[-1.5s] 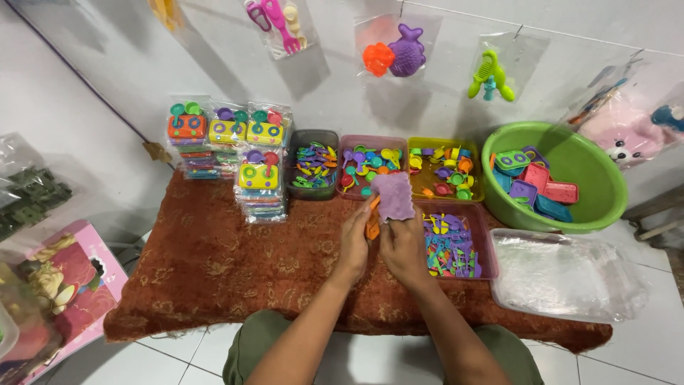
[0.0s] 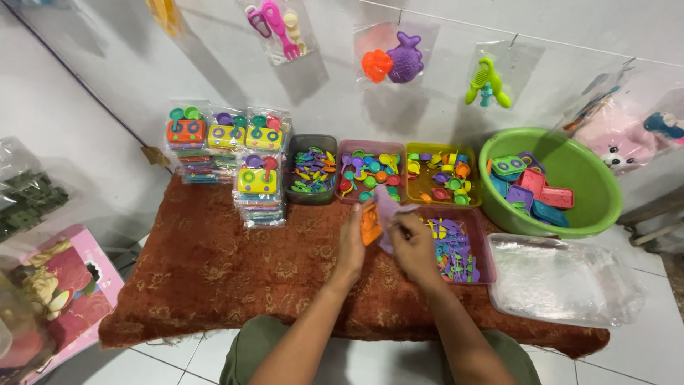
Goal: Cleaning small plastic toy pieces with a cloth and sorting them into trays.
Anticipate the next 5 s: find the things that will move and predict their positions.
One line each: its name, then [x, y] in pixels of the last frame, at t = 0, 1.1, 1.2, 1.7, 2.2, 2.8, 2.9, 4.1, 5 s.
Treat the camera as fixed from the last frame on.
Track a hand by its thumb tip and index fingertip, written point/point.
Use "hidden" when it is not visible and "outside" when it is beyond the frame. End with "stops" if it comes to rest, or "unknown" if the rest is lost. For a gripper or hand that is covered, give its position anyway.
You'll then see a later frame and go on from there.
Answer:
purple cleaning cloth: [389, 216] [383, 224] [382, 231] [381, 223] [380, 226] [380, 223] [383, 225] [378, 234] [371, 239]
right hand: [389, 227]/[388, 224] [377, 240]/[372, 237] [383, 235]/[378, 233] [373, 243]/[367, 239] [376, 243]/[371, 239] [376, 240]/[368, 233] [380, 237]/[373, 230] [377, 240]/[369, 233] [371, 243]/[362, 241]

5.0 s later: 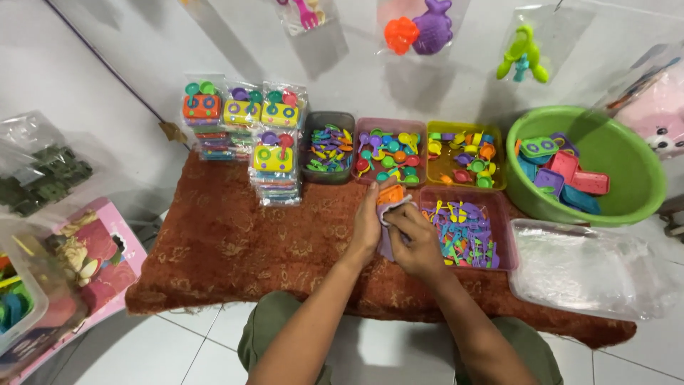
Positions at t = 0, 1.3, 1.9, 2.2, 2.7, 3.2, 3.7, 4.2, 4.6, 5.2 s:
orange toy stove: [391, 197] [378, 198] [376, 199] [376, 198] [375, 200] [380, 207] [379, 206] [378, 203] stops
left hand: [379, 186]/[400, 177] [371, 204]/[377, 169] [372, 204]/[378, 174] [374, 204]/[379, 173] [347, 177]/[370, 167] [377, 197]/[400, 188] [366, 198]/[388, 185] [363, 198]/[384, 185] [363, 200]/[386, 183] [372, 201]/[378, 166]
right hand: [388, 224]/[379, 222] [387, 234]/[379, 227] [383, 239]/[374, 232] [388, 238]/[381, 229] [387, 234]/[386, 230] [382, 242]/[377, 227] [392, 231]/[387, 217] [383, 234]/[375, 222] stops

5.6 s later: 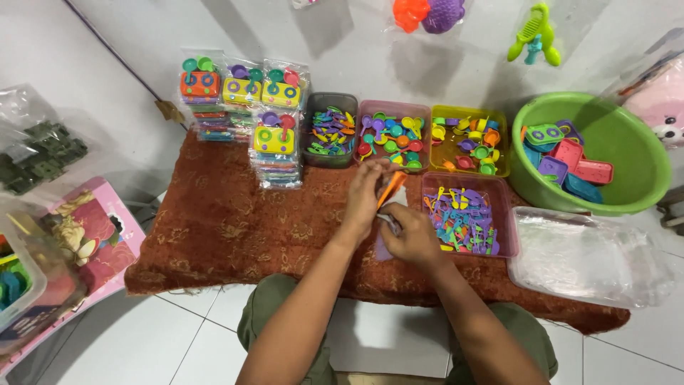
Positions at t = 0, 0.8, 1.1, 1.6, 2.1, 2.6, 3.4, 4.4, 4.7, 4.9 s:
orange toy stove: [390, 189] [381, 178] [380, 183] [374, 187] [381, 186] [378, 188] [373, 182] [375, 190] [376, 192] [380, 194]
purple cleaning cloth: [389, 219] [394, 199] [397, 199] [399, 194] [406, 189] [393, 202] [385, 207] [391, 205] [391, 207] [393, 217]
left hand: [378, 167]/[389, 161] [367, 154]/[388, 151] [368, 165]/[388, 150] [363, 163]/[385, 157] [366, 164]/[390, 164] [373, 171]/[389, 163] [363, 169]/[385, 158] stops
right hand: [384, 225]/[381, 216] [386, 214]/[377, 204] [390, 213]/[384, 208] [398, 208]/[390, 197] [403, 203]/[396, 198] [391, 209]/[386, 196] [382, 224]/[372, 211] [384, 213]/[378, 203] [387, 214]/[379, 203] [400, 204]/[396, 193]

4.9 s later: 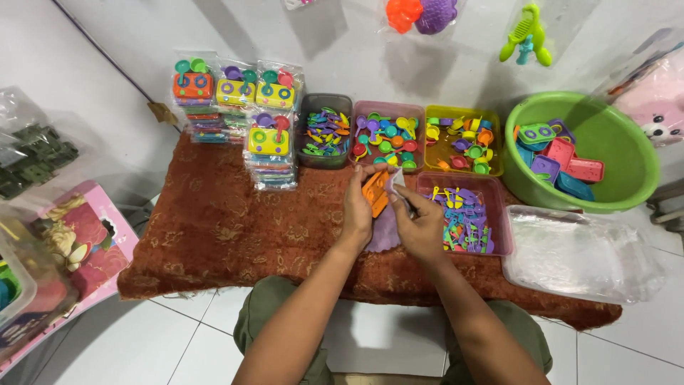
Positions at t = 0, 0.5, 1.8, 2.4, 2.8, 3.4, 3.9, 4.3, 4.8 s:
purple cleaning cloth: [388, 215] [389, 205] [389, 200] [395, 200] [396, 189] [400, 196] [388, 208] [385, 205] [392, 185]
left hand: [358, 168]/[385, 163] [364, 170]/[394, 168] [360, 166]/[395, 165] [353, 164]/[382, 162] [363, 167]/[386, 167] [360, 164]/[386, 165] [363, 165]/[385, 171] [360, 157]/[380, 170] [380, 161]/[391, 172]
right hand: [395, 202]/[391, 191] [386, 207]/[379, 195] [383, 204]/[374, 194] [391, 197]/[384, 189] [384, 204]/[377, 192] [396, 193]/[388, 183] [398, 198]/[387, 188] [396, 202]/[386, 196] [388, 200]/[382, 192]

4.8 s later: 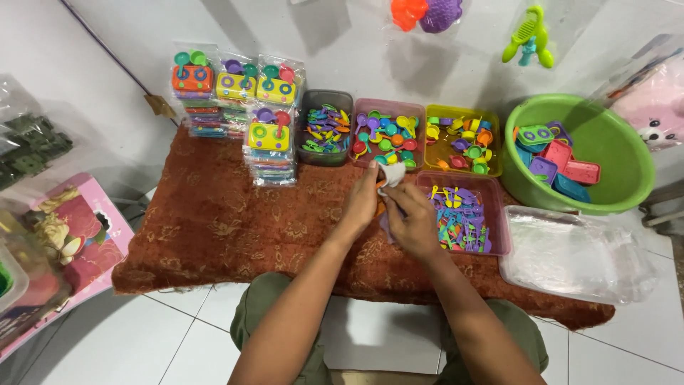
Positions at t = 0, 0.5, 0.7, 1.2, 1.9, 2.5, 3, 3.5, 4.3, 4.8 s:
orange toy stove: [381, 197] [376, 189] [375, 185] [374, 186] [373, 186] [391, 194] [386, 184] [383, 184] stops
purple cleaning cloth: [391, 184] [386, 209] [385, 205] [382, 206] [391, 181] [403, 172] [415, 177] [397, 186] [392, 173] [390, 174]
left hand: [379, 160]/[389, 171] [374, 164]/[385, 174] [370, 161]/[383, 169] [366, 164]/[377, 161] [375, 152]/[379, 175] [381, 165]/[397, 188] [371, 165]/[391, 184] [377, 162]/[401, 174] [368, 161]/[391, 171] [371, 158]/[395, 171]
right hand: [387, 199]/[381, 191] [378, 203]/[371, 196] [379, 201]/[374, 194] [394, 198]/[390, 189] [376, 211]/[383, 187] [407, 185]/[398, 169] [437, 172]/[427, 164] [384, 208]/[404, 161] [389, 194]/[387, 170] [392, 194]/[384, 172]

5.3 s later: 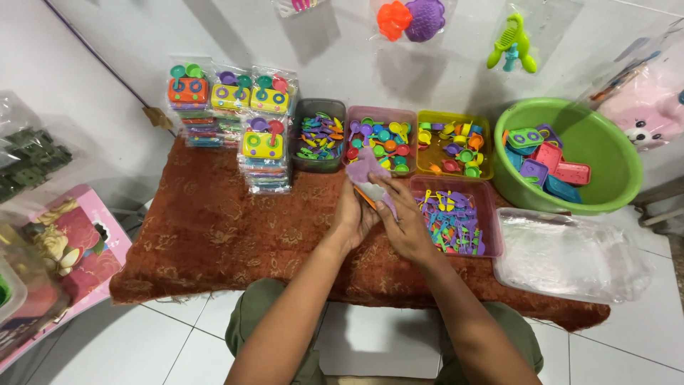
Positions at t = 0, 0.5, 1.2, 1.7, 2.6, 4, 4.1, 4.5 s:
orange toy stove: [364, 196] [361, 191] [357, 186] [365, 203] [373, 202] [369, 189] [361, 191] [334, 178]
purple cleaning cloth: [371, 180] [372, 183] [375, 184] [374, 193] [382, 189] [394, 195] [373, 185] [353, 187]
left hand: [348, 164]/[375, 174] [343, 165]/[372, 178] [330, 164]/[364, 176] [346, 160]/[367, 168] [359, 173]/[366, 173] [354, 162]/[372, 178] [343, 154]/[363, 169] [315, 158]/[341, 168]
right hand: [378, 202]/[367, 186] [377, 204]/[369, 179] [381, 204]/[375, 184] [375, 205]/[362, 189] [384, 193]/[376, 178] [396, 191]/[382, 178] [373, 210]/[369, 198] [358, 219]/[353, 201]

